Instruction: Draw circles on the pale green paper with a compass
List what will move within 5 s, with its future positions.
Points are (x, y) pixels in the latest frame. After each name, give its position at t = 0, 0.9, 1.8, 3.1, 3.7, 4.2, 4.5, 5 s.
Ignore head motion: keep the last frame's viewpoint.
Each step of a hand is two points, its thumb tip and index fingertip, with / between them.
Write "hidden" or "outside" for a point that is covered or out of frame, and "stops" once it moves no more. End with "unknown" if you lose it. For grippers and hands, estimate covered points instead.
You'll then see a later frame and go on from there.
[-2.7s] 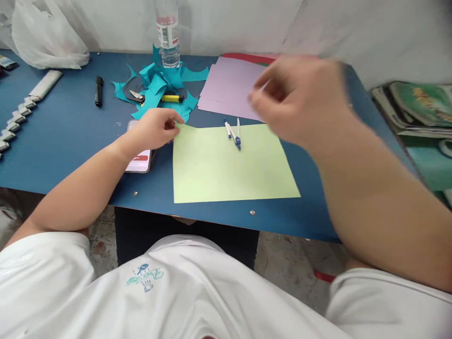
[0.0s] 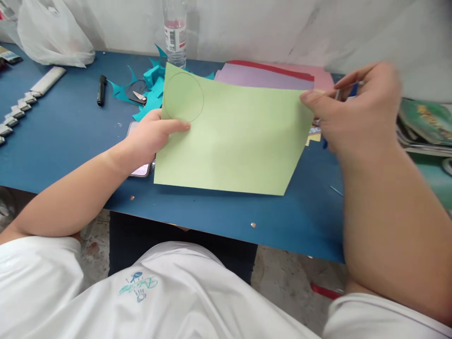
pale green paper sheet: (230, 135) (233, 171) (226, 184) (235, 170) (234, 176) (236, 176) (235, 176) (232, 175)
blue and white drawing compass: (339, 99) (271, 127) (263, 151) (256, 128) (245, 133) (248, 137) (257, 131) (246, 128)
right hand: (297, 105)/(339, 84) (242, 135)/(248, 117) (228, 147)/(232, 111) (240, 140)/(237, 117) (233, 144)/(224, 129) (231, 145)/(233, 132) (239, 127)/(243, 119) (227, 134)/(233, 125)

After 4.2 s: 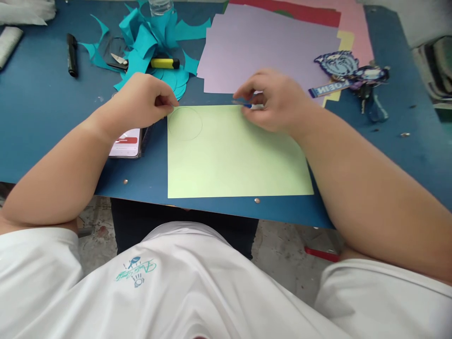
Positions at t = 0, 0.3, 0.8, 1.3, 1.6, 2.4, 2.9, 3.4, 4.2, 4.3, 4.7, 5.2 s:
blue and white drawing compass: (249, 105) (262, 94) (248, 92) (222, 58) (196, 92) (186, 91) (184, 93) (185, 94) (181, 98) (180, 99) (176, 103) (175, 104)
left hand: (166, 110)/(174, 111) (167, 110)/(175, 110) (166, 110)/(175, 112) (167, 111)/(176, 112) (166, 112)/(175, 114) (166, 112)/(174, 114) (165, 111)/(172, 114) (167, 110)/(170, 116) (165, 112)/(167, 116) (166, 114)/(167, 116) (169, 90)/(174, 91) (170, 74)/(180, 76)
right hand: (231, 116)/(232, 100) (239, 90)/(245, 80) (226, 102)/(232, 91) (211, 86)/(222, 80) (194, 110)/(197, 107) (176, 96)/(191, 91) (176, 98)/(188, 91) (181, 100)/(187, 96) (181, 105)/(186, 105) (180, 106)/(185, 107) (176, 108)/(181, 109) (177, 108)/(179, 108)

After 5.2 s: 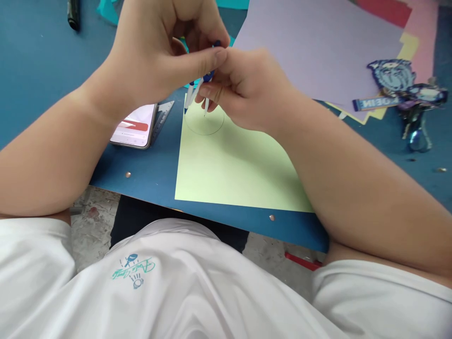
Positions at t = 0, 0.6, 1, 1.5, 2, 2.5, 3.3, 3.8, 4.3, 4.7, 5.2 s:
blue and white drawing compass: (202, 85) (204, 88) (210, 90) (214, 94) (218, 97) (228, 118) (226, 128) stops
left hand: (213, 35)/(216, 47) (254, 17)/(209, 68) (249, 47)/(212, 78) (191, 110)/(196, 105) (191, 117)/(194, 103) (194, 113)/(197, 104) (188, 118)/(195, 103) (191, 117)/(194, 103) (193, 115)/(196, 101) stops
right hand: (201, 91)/(204, 92) (215, 60)/(217, 75) (219, 59)/(223, 74) (221, 65)/(229, 83) (220, 68)/(233, 82) (236, 91)/(249, 113) (233, 117)/(230, 129) (226, 118)/(234, 128) (224, 121)/(234, 125) (223, 120)/(227, 126) (227, 121)/(229, 128)

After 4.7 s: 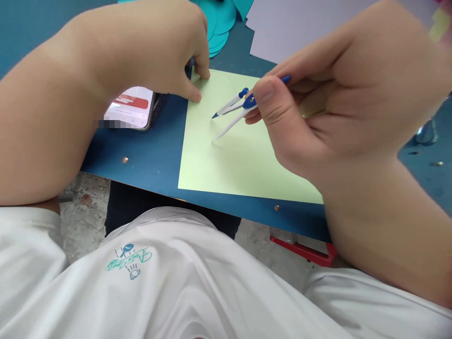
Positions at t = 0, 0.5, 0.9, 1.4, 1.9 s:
right hand: (246, 90)/(242, 103) (249, 92)/(245, 105) (252, 90)/(240, 105) (259, 85)/(237, 99) (259, 88)/(237, 99)

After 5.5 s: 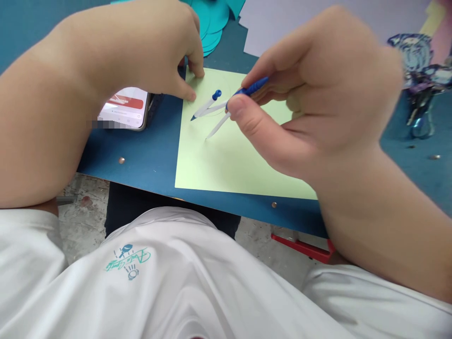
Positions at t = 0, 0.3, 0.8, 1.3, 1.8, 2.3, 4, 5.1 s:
blue and white drawing compass: (224, 106) (221, 108) (214, 111) (213, 109) (220, 106) (223, 102) stops
left hand: (187, 95)/(196, 76) (189, 96)/(195, 77) (184, 90)/(196, 71) (184, 91)/(193, 75) (195, 96)/(193, 78) (188, 97)/(193, 78) (184, 81)/(197, 76) (188, 77)/(193, 76)
right hand: (225, 102)/(226, 101) (225, 116)/(221, 109) (230, 102)/(217, 115) (226, 97)/(210, 114) (242, 83)/(228, 100) (242, 86)/(236, 101) (236, 85)/(228, 92) (236, 87)/(230, 91)

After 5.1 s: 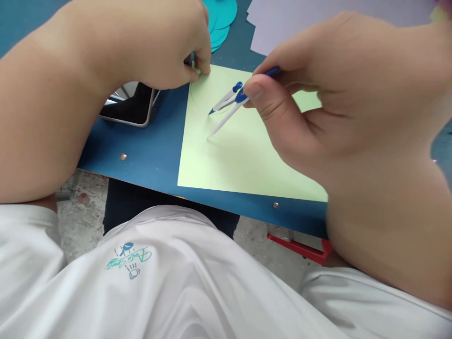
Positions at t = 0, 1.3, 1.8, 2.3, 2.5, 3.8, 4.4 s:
blue and white drawing compass: (234, 100) (234, 101) (234, 100) (232, 102) (230, 100) (222, 103) (223, 102)
smartphone: (129, 104) (129, 104) (129, 104) (129, 104) (129, 104) (127, 77) (164, 40)
left hand: (195, 72)/(199, 72) (198, 81)/(198, 74) (197, 83)/(200, 75) unknown
right hand: (250, 82)/(240, 88) (261, 86)/(241, 93) (261, 78)/(249, 103) (260, 78)/(242, 107) (250, 87)/(245, 110) (235, 89)/(231, 111) (237, 88)/(229, 109)

